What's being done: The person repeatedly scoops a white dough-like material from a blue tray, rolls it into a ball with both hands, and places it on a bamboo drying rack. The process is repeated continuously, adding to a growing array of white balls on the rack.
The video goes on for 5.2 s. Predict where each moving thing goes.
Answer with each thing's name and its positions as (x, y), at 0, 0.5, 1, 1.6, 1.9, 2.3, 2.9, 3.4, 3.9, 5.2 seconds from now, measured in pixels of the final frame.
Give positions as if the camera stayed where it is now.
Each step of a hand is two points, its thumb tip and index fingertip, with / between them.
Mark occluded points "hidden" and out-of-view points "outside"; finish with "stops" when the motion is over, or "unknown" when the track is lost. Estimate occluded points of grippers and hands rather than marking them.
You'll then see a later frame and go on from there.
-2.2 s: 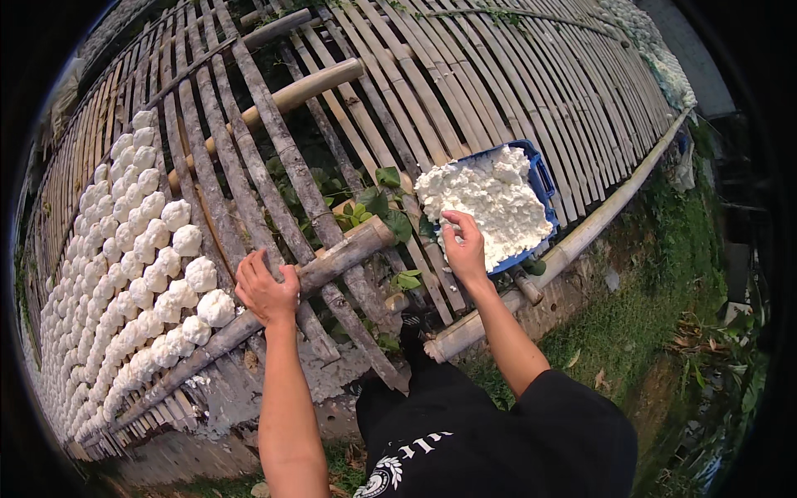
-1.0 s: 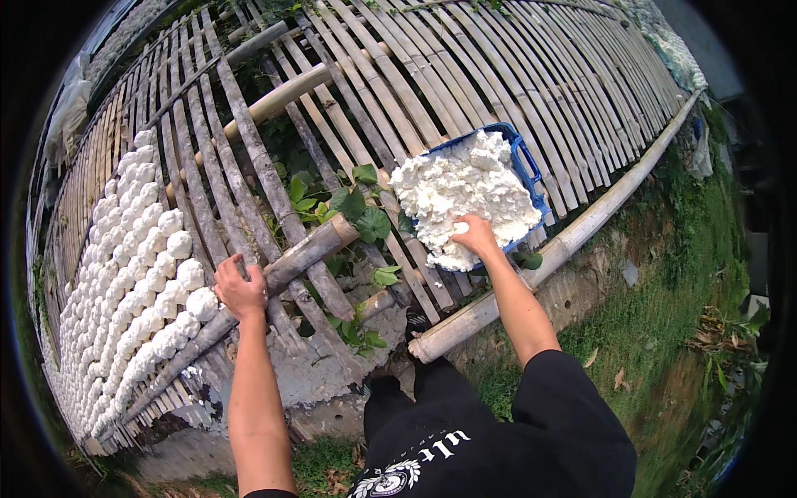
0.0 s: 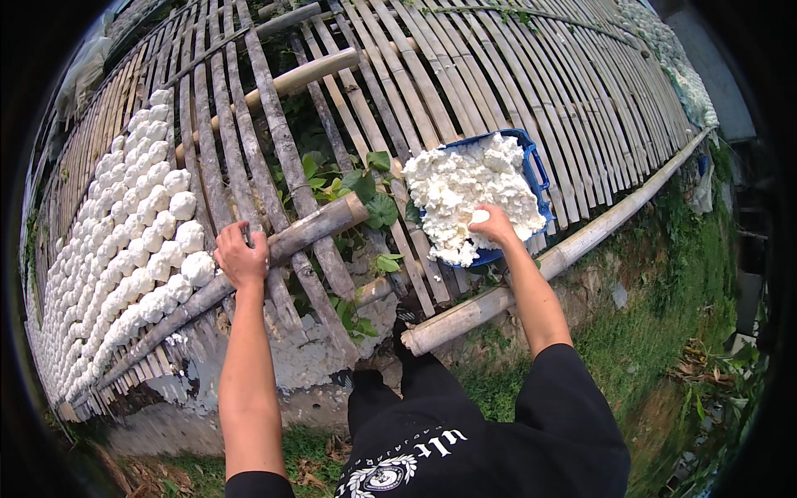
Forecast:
white dough ball: (481, 220) (479, 235) (486, 247) (299, 438) (286, 437) (290, 447) (300, 453) (299, 449) (300, 447) (289, 447)
left hand: (254, 234)/(243, 224) (255, 233)/(244, 224) (302, 264)/(286, 252) (282, 414)/(278, 387) (258, 418)/(255, 385) (263, 420)/(281, 401) (272, 419)/(296, 407) (272, 424)/(296, 402) (277, 415)/(296, 406) (264, 411)/(287, 388)
right hand: (470, 228)/(475, 209) (470, 249)/(468, 223) (474, 257)/(476, 224) (299, 443)/(279, 424) (282, 439)/(266, 423) (283, 454)/(266, 433) (297, 456)/(276, 446) (296, 460)/(274, 445) (294, 455)/(280, 440) (284, 459)/(267, 448)

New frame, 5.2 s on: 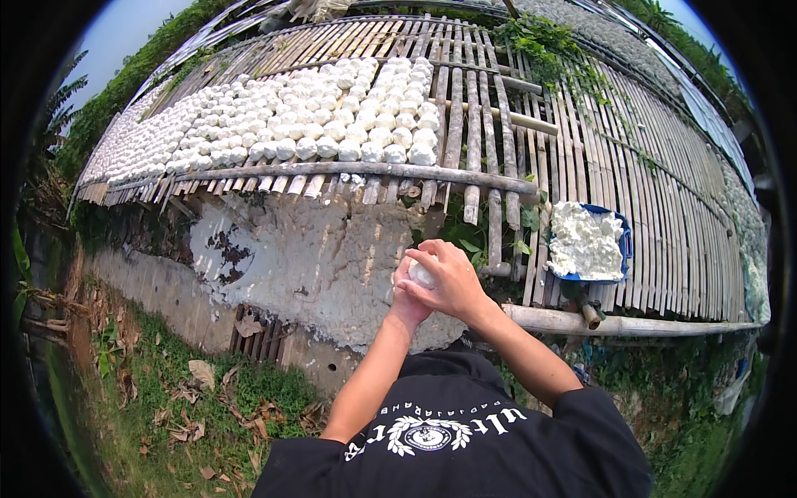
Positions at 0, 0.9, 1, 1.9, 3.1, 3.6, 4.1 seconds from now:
white dough ball: (422, 274) (432, 276) (434, 272) (492, 161) (432, 101) stops
left hand: (408, 251)/(443, 247) (422, 249)/(458, 248) (420, 247)/(457, 245) (480, 174)/(474, 169) (459, 178)/(454, 173) stops
right hand: (411, 278)/(412, 256) (422, 280)/(419, 266) (422, 276)/(421, 259) (492, 150)/(494, 147) (564, 240)/(581, 229) (566, 246)/(570, 233) (564, 254)/(570, 237)

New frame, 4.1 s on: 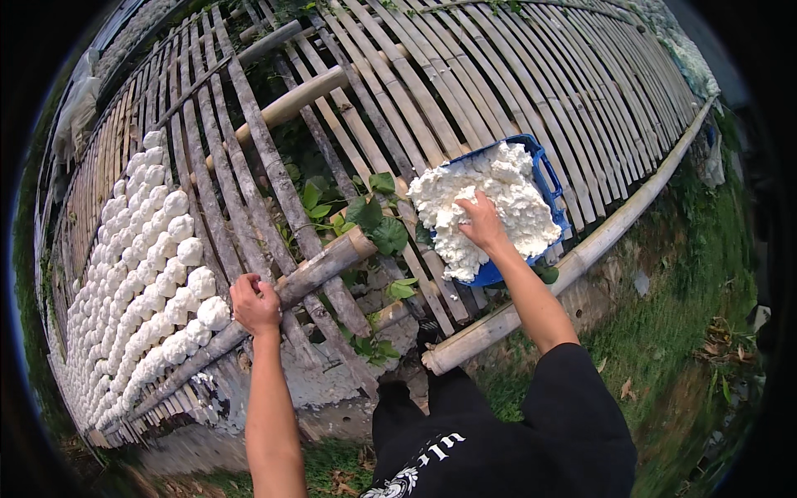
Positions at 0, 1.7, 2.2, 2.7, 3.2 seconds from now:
white dough ball: (468, 204) (300, 487) (301, 470) (305, 466) (310, 473)
left hand: (261, 283)/(256, 280) (283, 477)/(281, 457) (276, 457)/(279, 433) (279, 459)/(279, 432) (271, 462)/(294, 438)
right hand: (462, 226)/(458, 201) outside (306, 488)/(280, 477) (301, 485)/(281, 476) (311, 491)/(286, 489)

